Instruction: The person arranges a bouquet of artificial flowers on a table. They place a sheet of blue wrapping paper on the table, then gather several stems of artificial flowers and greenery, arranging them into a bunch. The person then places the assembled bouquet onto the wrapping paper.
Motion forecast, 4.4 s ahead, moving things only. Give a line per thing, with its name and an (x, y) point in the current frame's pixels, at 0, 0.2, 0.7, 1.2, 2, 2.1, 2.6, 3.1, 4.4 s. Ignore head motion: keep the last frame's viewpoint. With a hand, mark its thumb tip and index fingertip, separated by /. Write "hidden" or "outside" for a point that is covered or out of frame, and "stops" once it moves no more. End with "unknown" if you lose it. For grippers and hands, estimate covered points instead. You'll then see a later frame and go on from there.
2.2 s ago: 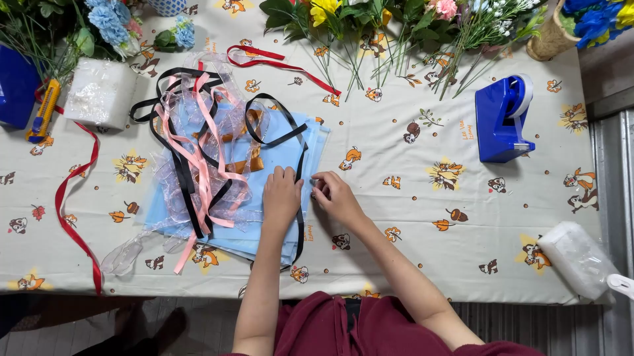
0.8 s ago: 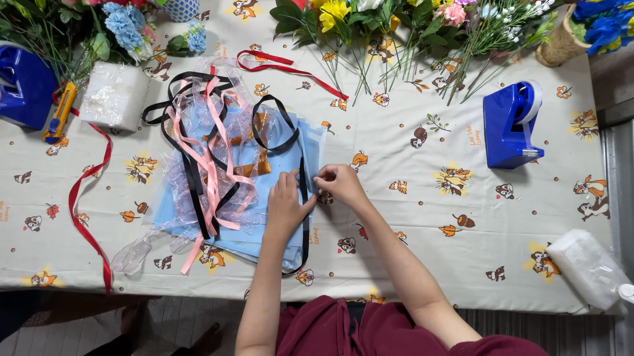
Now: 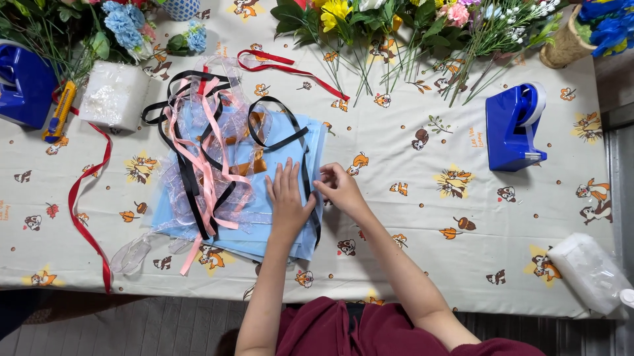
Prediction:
light blue wrapping paper sheet: (315, 163) (323, 164) (326, 168) (355, 175) (396, 166) (397, 166) (399, 166) (403, 168) (395, 184)
left hand: (313, 195)/(298, 164) (314, 195)/(300, 164) (307, 192)/(300, 166) (307, 191)/(300, 166) (309, 190)/(301, 165) (309, 190)/(302, 165) (310, 190)/(304, 166) (310, 190)/(305, 166) (368, 191)/(372, 168)
right hand: (314, 184)/(321, 173) (321, 192)/(325, 193) (332, 186)/(335, 190) (395, 175)/(394, 177) (448, 174)/(462, 158) (417, 177)/(425, 158) (384, 183)/(391, 160) (386, 184)/(398, 163) (374, 196)/(387, 172)

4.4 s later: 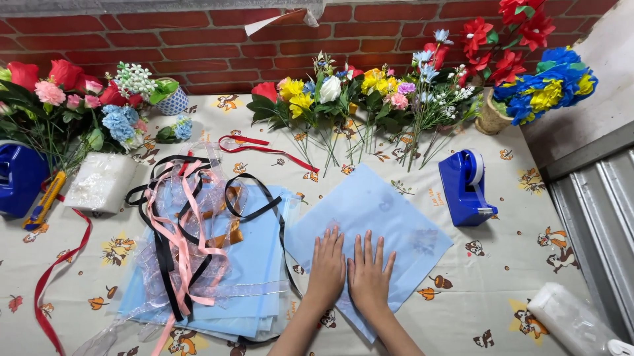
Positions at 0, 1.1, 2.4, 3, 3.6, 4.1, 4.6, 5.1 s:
right hand: (348, 261)/(358, 236) (355, 255)/(358, 231) (341, 224)/(338, 205) (350, 188)/(355, 170) (360, 205)/(364, 185) (347, 231)/(348, 211) (399, 223)/(406, 206) (349, 255)/(341, 233)

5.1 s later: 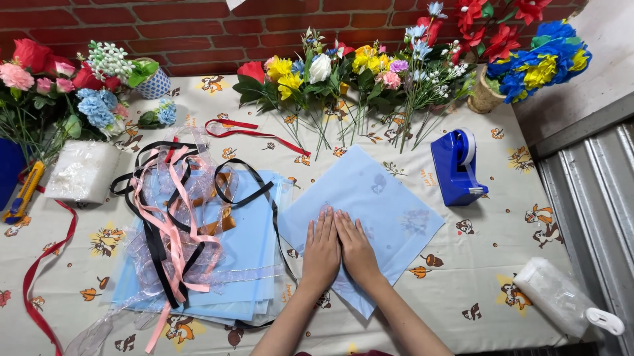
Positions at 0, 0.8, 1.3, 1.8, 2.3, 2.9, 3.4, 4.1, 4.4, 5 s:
left hand: (335, 239)/(337, 215) (337, 238)/(336, 213) (373, 257)/(381, 239) (351, 224)/(364, 211) (358, 225)/(365, 203) (360, 224)/(365, 203) (360, 224)/(366, 203) (355, 222)/(361, 210) (346, 221)/(356, 218) (344, 221)/(355, 220)
right hand: (342, 237)/(334, 216) (340, 272)/(342, 246) (346, 273)/(346, 245) (341, 273)/(344, 250) (340, 279)/(345, 252) (355, 293)/(348, 269) (358, 318)/(358, 294) (373, 269)/(368, 264) (393, 175)/(392, 164) (395, 142)/(403, 138)

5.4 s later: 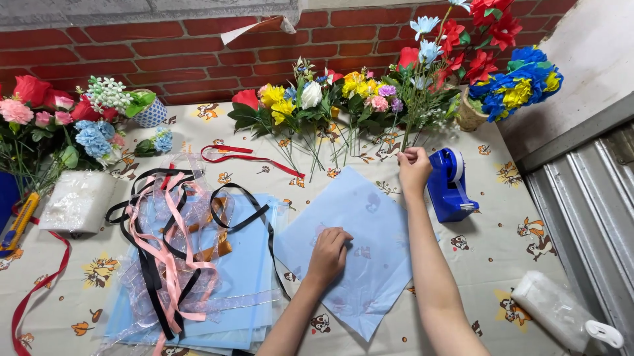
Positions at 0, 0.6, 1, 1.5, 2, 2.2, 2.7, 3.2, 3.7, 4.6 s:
pale blue flower stem: (420, 79) (416, 113) (383, 150) (358, 166) (339, 172) (341, 170) (341, 168) (333, 169) (340, 172) (373, 178)
red rose stem: (405, 75) (405, 75) (405, 75) (405, 75) (405, 75) (405, 75) (406, 71) (429, 112) (378, 172) (408, 167)
left hand: (340, 242)/(351, 241) (337, 242)/(351, 240) (328, 236)/(342, 231) (354, 240)/(357, 236) (346, 241)/(350, 239) (347, 243)/(350, 240) (346, 243)/(350, 240) (345, 242)/(349, 238) (349, 244)/(351, 238) (347, 242)/(351, 245)
right hand: (401, 154)/(407, 151) (381, 203)/(384, 196) (359, 236)/(361, 228) (347, 255)/(345, 247) (392, 172)/(389, 169) (393, 144)/(390, 140) (391, 129)/(391, 131) (388, 189)/(389, 192) (352, 243)/(352, 244) (360, 225)/(357, 228)

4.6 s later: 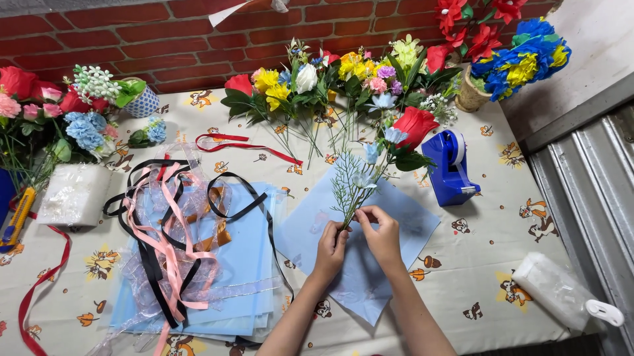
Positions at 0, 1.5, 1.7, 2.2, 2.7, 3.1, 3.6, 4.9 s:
pale blue flower stem: (369, 162) (353, 160) (338, 156) (324, 155) (319, 153) (318, 154) (305, 154) (310, 154)
red rose stem: (402, 150) (374, 138) (356, 134) (338, 130) (330, 127) (328, 128) (311, 128) (316, 130)
purple carnation stem: (387, 88) (387, 88) (387, 88) (387, 88) (387, 88) (387, 88) (387, 88) (380, 76)
left hand: (345, 228)/(350, 231) (337, 225)/(344, 234) (332, 226)/(341, 234) (328, 225)/(337, 232) stops
right hand: (358, 211)/(355, 214) (338, 220)/(344, 214) (337, 220)/(340, 210) (397, 172)/(393, 165) (404, 143)/(407, 136) (392, 138)/(391, 132) (360, 127)/(361, 122) (360, 112)/(359, 118)

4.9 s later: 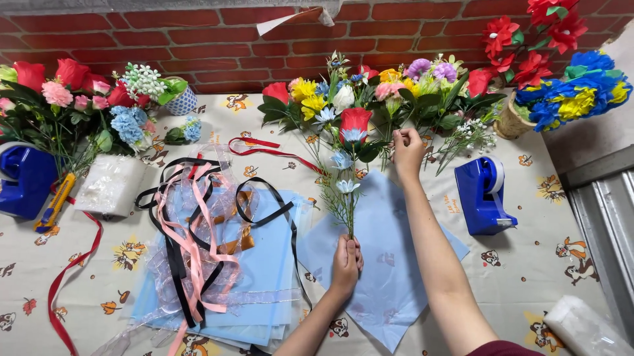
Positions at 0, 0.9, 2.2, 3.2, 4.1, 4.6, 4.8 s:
pale blue flower stem: (343, 168) (352, 169) (373, 176) (360, 172) (341, 174) (349, 175) (350, 175)
red rose stem: (355, 146) (365, 146) (392, 153) (376, 150) (346, 148) (358, 148) (362, 149)
purple carnation stem: (423, 97) (425, 158) (413, 180) (412, 111) stops
yellow flower stem: (314, 113) (314, 113) (314, 113) (314, 113) (314, 113) (309, 103) (354, 80)
right hand: (397, 131)/(395, 137) (396, 197)/(392, 195) (373, 223)/(380, 218) (398, 147)/(403, 145) (370, 141)/(371, 132) (374, 127)/(361, 114) (383, 131)/(367, 117)

